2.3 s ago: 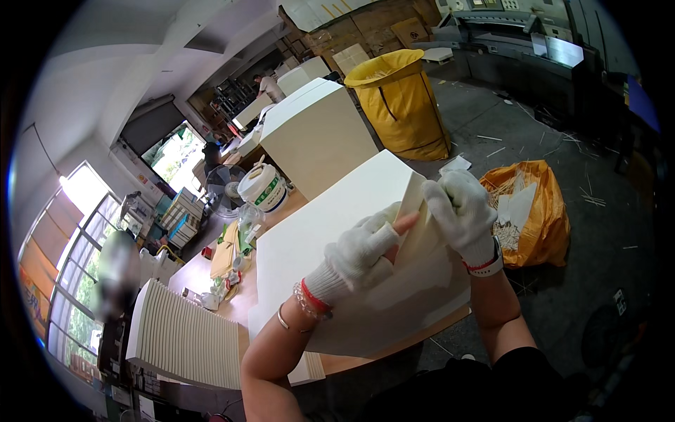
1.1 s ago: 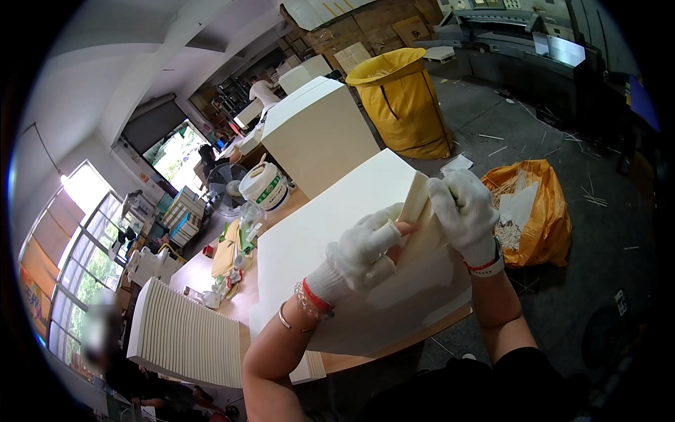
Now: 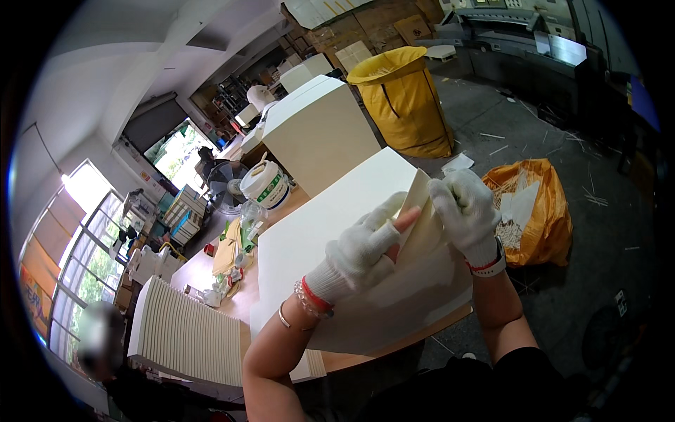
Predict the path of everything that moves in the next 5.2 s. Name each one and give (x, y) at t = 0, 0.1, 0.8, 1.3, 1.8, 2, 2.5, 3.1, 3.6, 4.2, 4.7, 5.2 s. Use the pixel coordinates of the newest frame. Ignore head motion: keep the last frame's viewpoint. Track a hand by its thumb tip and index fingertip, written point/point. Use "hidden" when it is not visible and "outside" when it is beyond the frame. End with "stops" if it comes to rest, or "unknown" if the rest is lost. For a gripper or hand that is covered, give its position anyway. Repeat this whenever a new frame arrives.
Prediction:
bundle of white paper sheets: (333, 219) (333, 220) (329, 221) (332, 222) (204, 204) (182, 235) (180, 255) (241, 279) (289, 329) (291, 332) stops
left hand: (398, 258)/(409, 224) (395, 263)/(406, 232) (398, 256)/(406, 221) (413, 229)/(403, 203) (177, 224)/(131, 195) (162, 261)/(132, 245) (138, 267)/(121, 263) (242, 294)/(218, 295) (270, 370)/(265, 366) (275, 383)/(273, 377) (274, 382)/(272, 380) (266, 382)/(257, 376)
right hand: (434, 188)/(435, 186) (435, 185)/(435, 186) (439, 194)/(442, 182) (418, 226)/(407, 213) (394, 253)/(384, 235) (293, 326)/(285, 312) (294, 333)/(283, 322) (315, 333)/(307, 329) (313, 354)/(314, 339) (325, 371)/(320, 357) (326, 371)/(321, 358) (328, 375)/(323, 361)

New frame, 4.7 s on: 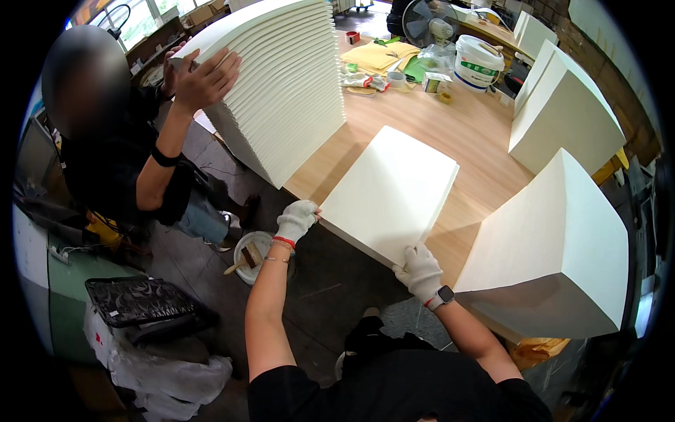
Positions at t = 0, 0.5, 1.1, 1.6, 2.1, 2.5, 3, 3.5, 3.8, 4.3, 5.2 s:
bundle of white paper sheets: (390, 193) (387, 193) (433, 170) stops
left hand: (317, 218)/(317, 213) (314, 212)/(312, 197) (591, 289)/(610, 284) (600, 294)/(603, 294) (595, 305)/(605, 288) (597, 299)/(609, 288) (596, 298)/(608, 294) (599, 294)/(612, 296) (594, 305)/(612, 296) stops
right hand: (395, 267)/(407, 252) (415, 285)/(422, 266) (611, 319)/(611, 316) (625, 292)/(629, 290) (624, 297)/(632, 292) stops

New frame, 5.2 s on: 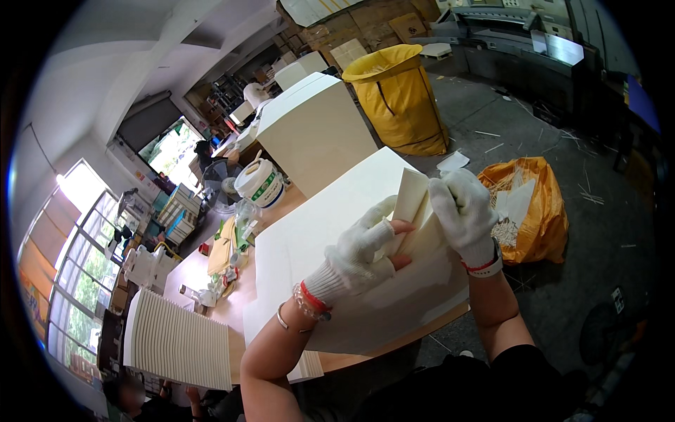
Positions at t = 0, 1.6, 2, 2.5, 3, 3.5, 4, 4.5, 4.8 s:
bundle of white paper sheets: (330, 216) (332, 215) (318, 226) (325, 229) (180, 231) (145, 275) (241, 300) (277, 332) (273, 338)
left hand: (401, 260)/(411, 229) (402, 264)/(404, 236) (392, 258)/(401, 230) (414, 249)/(410, 209) (149, 247)/(123, 227) (133, 280)/(115, 275) (270, 299)/(247, 287) (274, 374)/(267, 365) (273, 384)/(268, 373)
right hand: (430, 197)/(432, 186) (432, 196)/(429, 181) (444, 195)/(443, 184) (423, 238)/(418, 228) (310, 320)/(303, 303) (276, 347)/(261, 327) (306, 336)/(300, 328) (320, 363)/(320, 345) (324, 373)/(318, 356)

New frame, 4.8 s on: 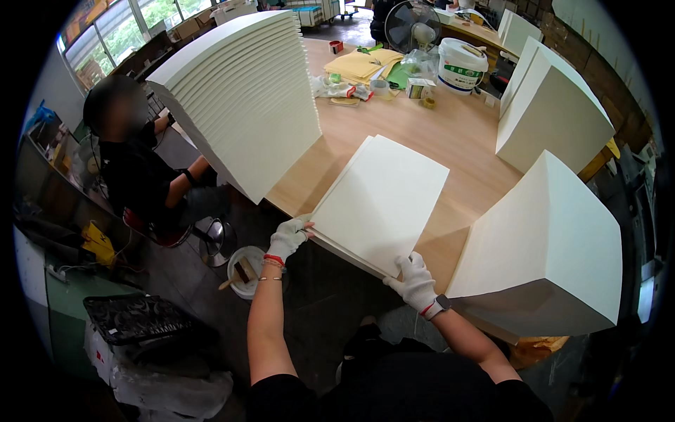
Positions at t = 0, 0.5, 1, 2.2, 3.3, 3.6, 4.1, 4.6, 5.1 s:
bundle of white paper sheets: (382, 203) (374, 203) (375, 204) (458, 192) stops
bundle of white paper sheets: (585, 232) (585, 232) (585, 232) (599, 228) stops
left hand: (303, 235)/(310, 219) (301, 233)/(306, 222) (302, 234)/(304, 222) (593, 290)/(598, 287) (587, 300)/(608, 285) stops
right hand: (385, 280)/(396, 258) (387, 279)/(397, 262) (387, 283)/(396, 262) (625, 281)/(622, 291) (620, 287)/(631, 282) stops

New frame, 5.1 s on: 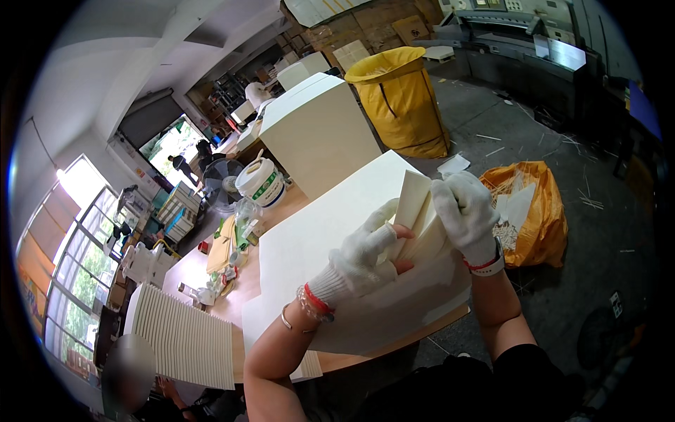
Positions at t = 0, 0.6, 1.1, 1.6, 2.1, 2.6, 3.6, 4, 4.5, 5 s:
bundle of white paper sheets: (335, 219) (335, 219) (335, 219) (336, 219) (337, 219) (331, 234) (150, 276) (248, 278) (274, 336) (272, 340)
left hand: (404, 265)/(410, 235) (397, 259)/(411, 229) (400, 258)/(414, 226) (403, 263)/(407, 235) (403, 267)/(403, 240) (411, 255)/(407, 217) (136, 285)/(121, 277) (269, 291)/(241, 277) (264, 376)/(260, 370) (267, 381)/(265, 376)
right hand: (433, 200)/(432, 184) (434, 199)/(434, 180) (433, 198)/(432, 185) (434, 196)/(433, 187) (436, 200)/(434, 180) (418, 256)/(416, 246) (276, 347)/(258, 327) (317, 324)/(312, 315) (311, 363)/(311, 346) (319, 372)/(311, 359)

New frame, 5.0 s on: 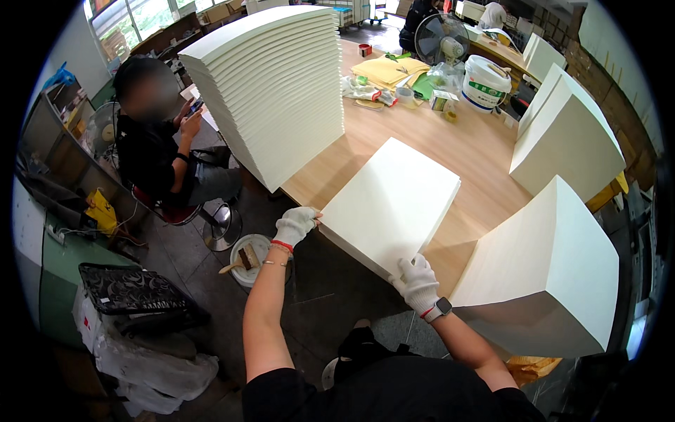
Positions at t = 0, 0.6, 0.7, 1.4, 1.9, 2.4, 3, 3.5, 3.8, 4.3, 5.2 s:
bundle of white paper sheets: (390, 206) (389, 203) (389, 203) (510, 218) stops
left hand: (316, 222)/(318, 215) (314, 219)/(316, 214) (314, 219)/(315, 214) (510, 225)/(527, 216) (586, 317)/(588, 312) (586, 319)/(592, 309) (581, 320)/(594, 312) (579, 319)/(598, 313) (586, 317)/(601, 316) (585, 317)/(602, 317) (580, 320)/(601, 316)
right hand: (391, 278)/(401, 262) (389, 277)/(399, 260) (388, 278)/(398, 261) (602, 334)/(606, 327) (617, 317)/(611, 327) (613, 318)/(620, 314) stops

